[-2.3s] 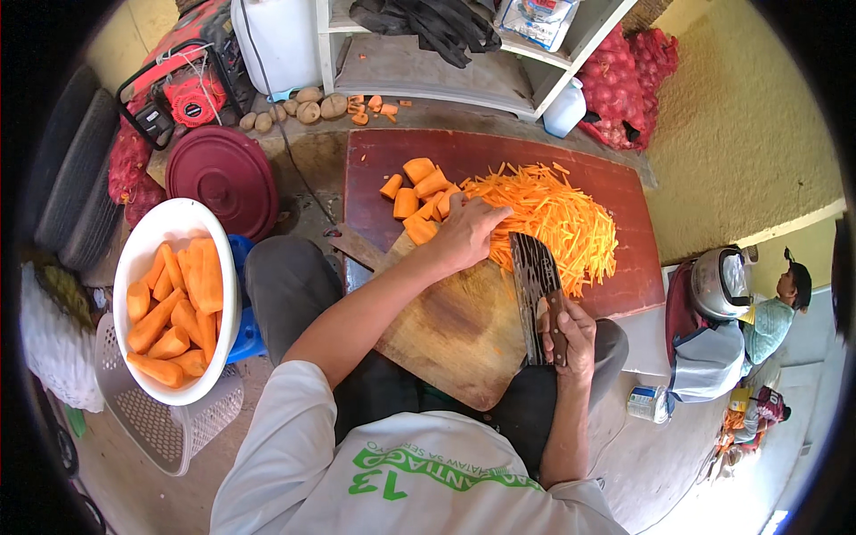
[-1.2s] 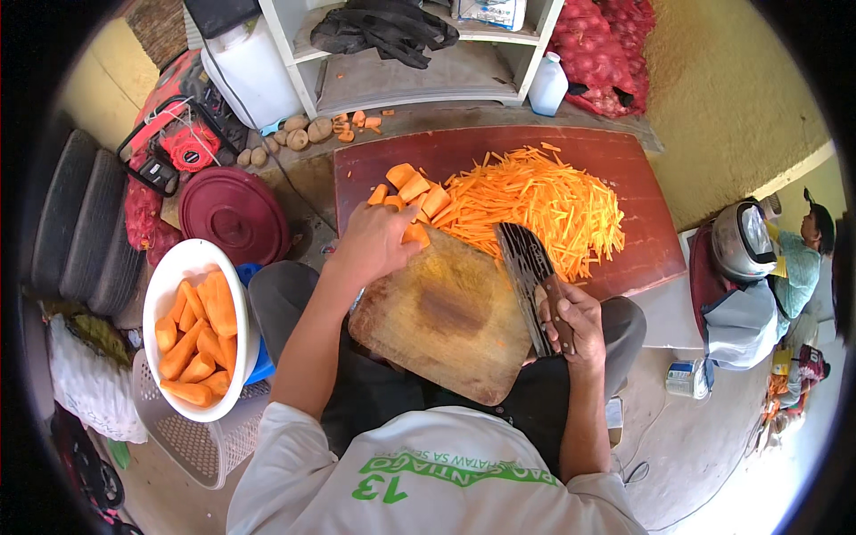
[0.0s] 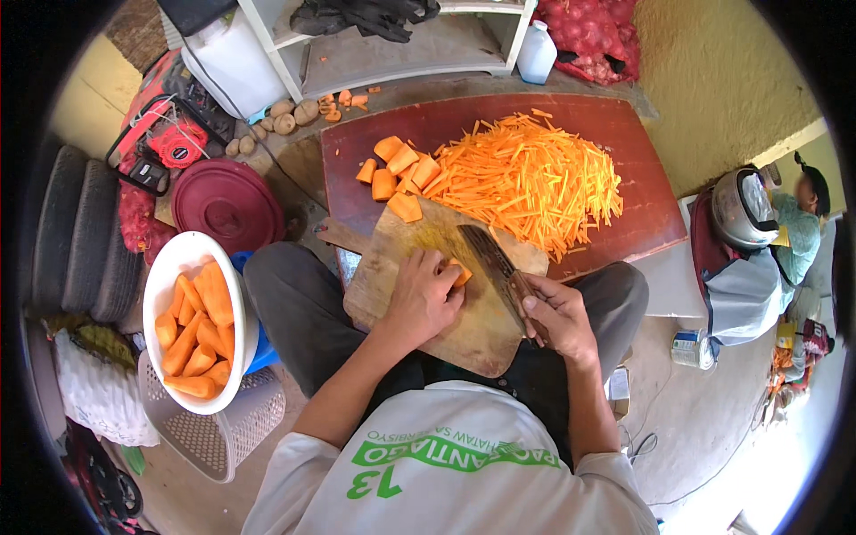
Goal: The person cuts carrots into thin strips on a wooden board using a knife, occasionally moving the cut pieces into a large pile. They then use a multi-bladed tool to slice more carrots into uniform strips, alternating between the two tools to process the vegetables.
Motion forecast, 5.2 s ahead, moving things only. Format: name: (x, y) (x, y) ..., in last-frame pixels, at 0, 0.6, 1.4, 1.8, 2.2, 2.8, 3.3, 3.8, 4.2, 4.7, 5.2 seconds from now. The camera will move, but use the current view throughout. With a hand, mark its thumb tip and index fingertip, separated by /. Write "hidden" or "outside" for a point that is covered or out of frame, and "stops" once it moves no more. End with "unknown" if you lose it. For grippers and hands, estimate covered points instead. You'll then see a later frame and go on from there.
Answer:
kitchen knife with dark patterned blade: (496, 267) (487, 298) (480, 286) (469, 274) (471, 283) (463, 274) (475, 288) (464, 271) (468, 278) (457, 264) (465, 270)
left hand: (456, 288)/(457, 267) (456, 309)/(467, 281) (459, 311)/(467, 287) (456, 304)/(463, 286) (455, 302)/(462, 284) (456, 302)/(459, 286) (457, 297)/(459, 282) (456, 296)/(459, 279) (458, 296)/(459, 277) (459, 290)/(458, 277) (457, 289)/(457, 274)
right hand: (522, 297)/(511, 276) (510, 358)/(512, 307) (498, 339)/(500, 292) (491, 331)/(493, 284) (487, 329)/(488, 282) (485, 324)/(485, 280) (490, 326)/(489, 287) (484, 318)/(483, 274) (486, 322)/(484, 278) (482, 309)/(479, 270) (488, 310)/(487, 278)

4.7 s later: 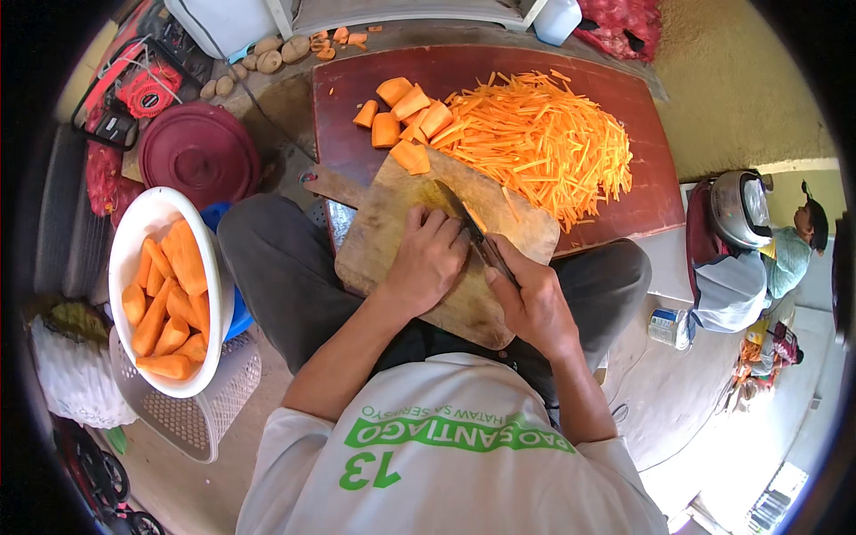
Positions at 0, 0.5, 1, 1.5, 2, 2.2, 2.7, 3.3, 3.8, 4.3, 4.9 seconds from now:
kitchen knife with dark patterned blade: (467, 226) (474, 233) (487, 216) (501, 223) (568, 147) (571, 164) (531, 167) (525, 179) (518, 167) (497, 177) (484, 214)
peeled carrot chunk: (411, 158) (411, 158) (411, 158) (411, 158) (411, 158) (411, 158) (411, 158) (411, 158) (411, 158) (408, 159) (438, 216)
left hand: (462, 253)/(461, 238) (460, 251)/(460, 235) (456, 251)/(458, 238) (432, 216)/(436, 211) (453, 239)/(449, 232) (454, 220)/(453, 216) (513, 148)/(526, 102) (505, 140)/(505, 98) (414, 141)/(403, 117) (415, 173)/(404, 141) (441, 223)/(434, 195)
right hand: (492, 278)/(491, 235) (497, 279)/(498, 243) (506, 263)/(509, 233) (530, 260)/(529, 231) (574, 189)/(582, 159) (555, 184)/(567, 151) (528, 216)/(538, 189) (522, 219)/(528, 193) (530, 220)/(540, 192) (514, 226)/(520, 196) (507, 246)/(503, 222)

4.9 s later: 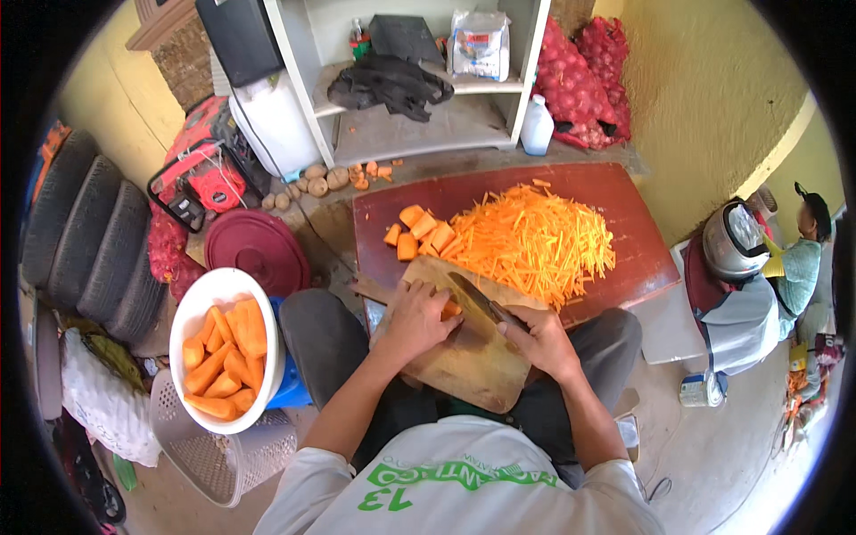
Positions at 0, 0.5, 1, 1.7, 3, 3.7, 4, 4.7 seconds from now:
kitchen knife with dark patterned blade: (481, 302) (476, 334) (474, 353) (465, 345) (448, 326) (440, 314) (441, 315) (445, 327)
peeled carrot chunk: (449, 309) (449, 326) (450, 325) (448, 327) (450, 326) (448, 334) (450, 332) (449, 325)
left hand: (454, 317)/(447, 295) (451, 341)/(448, 325) (441, 351)/(454, 331) (441, 349)/(453, 330) (445, 347)/(447, 331) (443, 349)/(444, 329) stops
right hand: (502, 325)/(498, 307) (498, 361)/(497, 348) (494, 396)/(494, 360) (476, 376)/(480, 340) (469, 361)/(466, 331) (466, 348)/(463, 325) (464, 351)/(461, 327) (462, 357)/(460, 333)

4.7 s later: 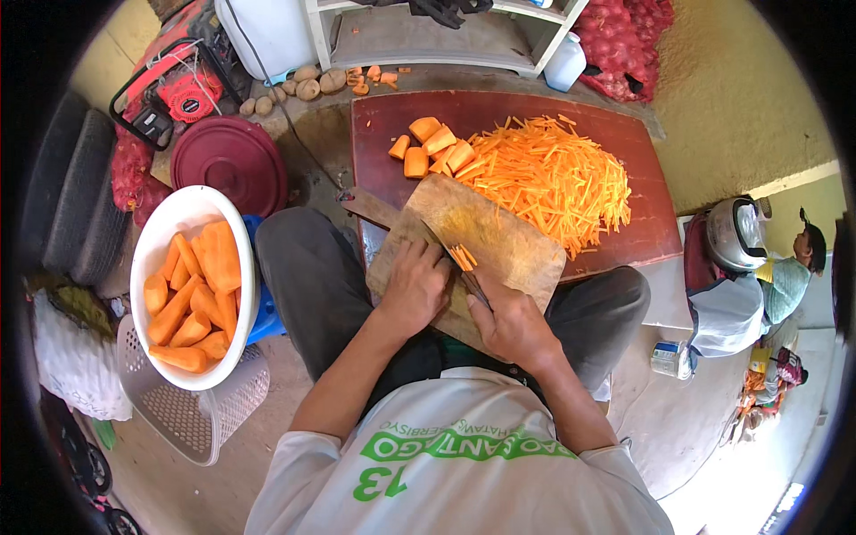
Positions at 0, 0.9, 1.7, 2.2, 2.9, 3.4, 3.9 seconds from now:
kitchen knife with dark patterned blade: (457, 262) (457, 259) (520, 218) (564, 163) (561, 200) (552, 200) (541, 196)
left hand: (443, 285)/(446, 264) (433, 279)/(438, 262) (427, 254)/(432, 249) (460, 234)/(462, 224) (515, 138)/(517, 124) (510, 143)/(514, 125) (419, 157)/(417, 136)
right hand: (474, 299)/(473, 271) (477, 299)/(477, 277) (540, 250)/(539, 231) (567, 212)/(577, 183) (558, 238)/(558, 211) (553, 240)/(549, 216) (560, 237)/(567, 207)

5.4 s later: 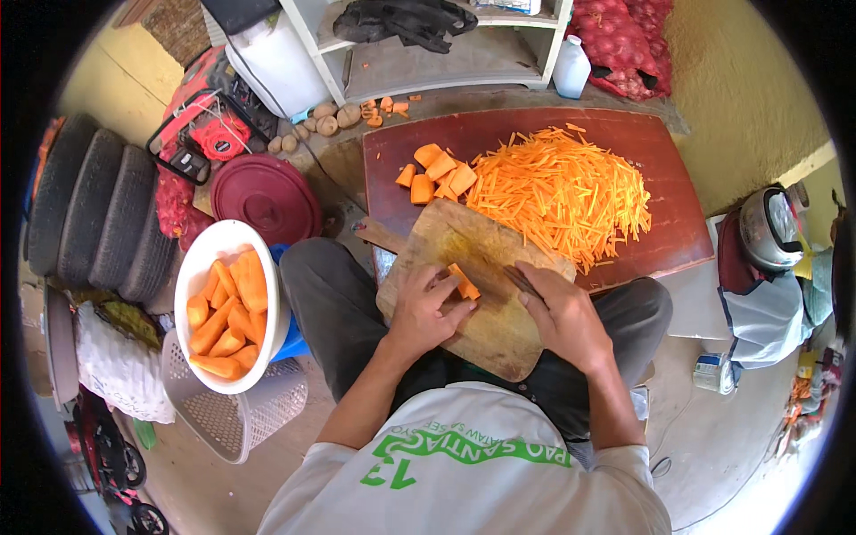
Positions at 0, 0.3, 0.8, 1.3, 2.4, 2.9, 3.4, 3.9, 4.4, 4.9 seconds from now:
kitchen knife with dark patterned blade: (522, 282) (485, 280) (488, 291) (489, 305) (475, 283) stops
right hand: (523, 296)/(523, 262) (514, 323)/(513, 284) (510, 326)/(508, 290) (512, 347)/(511, 308) (499, 327)/(497, 287) (494, 327)/(491, 290) stops

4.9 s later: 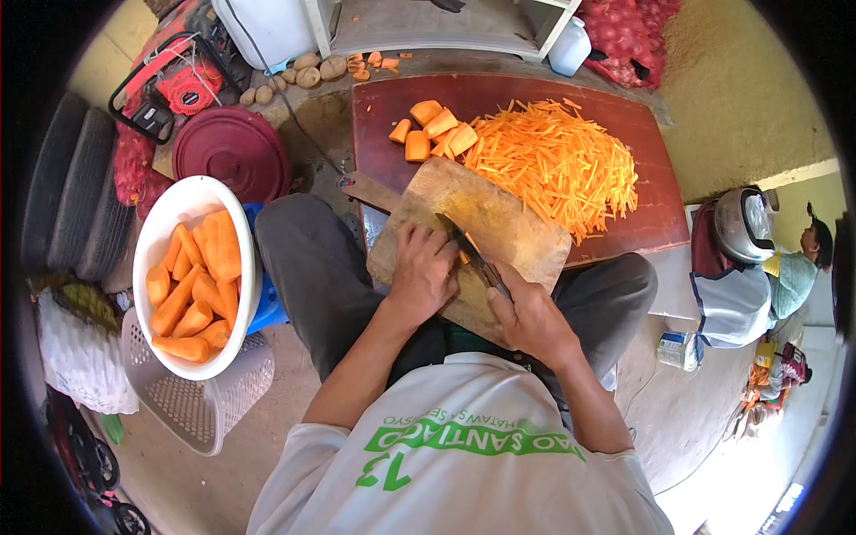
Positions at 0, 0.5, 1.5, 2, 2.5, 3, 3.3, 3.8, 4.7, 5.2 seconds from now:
kitchen knife with dark patterned blade: (471, 251) (469, 250) (491, 237) (583, 140) (561, 165) (562, 183) (544, 183) (532, 183) (498, 257) (482, 232)
left hand: (448, 270)/(456, 248) (449, 268)/(454, 249) (431, 234)/(429, 228) (441, 253)/(444, 245) (502, 163)/(504, 150) (540, 130)/(538, 110) (449, 102)/(444, 94) (428, 145)/(418, 141) (459, 259)/(469, 240) (457, 260)/(471, 239)
right hand: (493, 293)/(489, 262) (493, 290)/(489, 263) (525, 270)/(525, 249) (593, 179)/(595, 160) (568, 211)/(575, 182) (563, 225)/(563, 195) (560, 231)/(564, 204) (552, 231)/(556, 202) (513, 296)/(518, 254) (498, 277)/(503, 240)

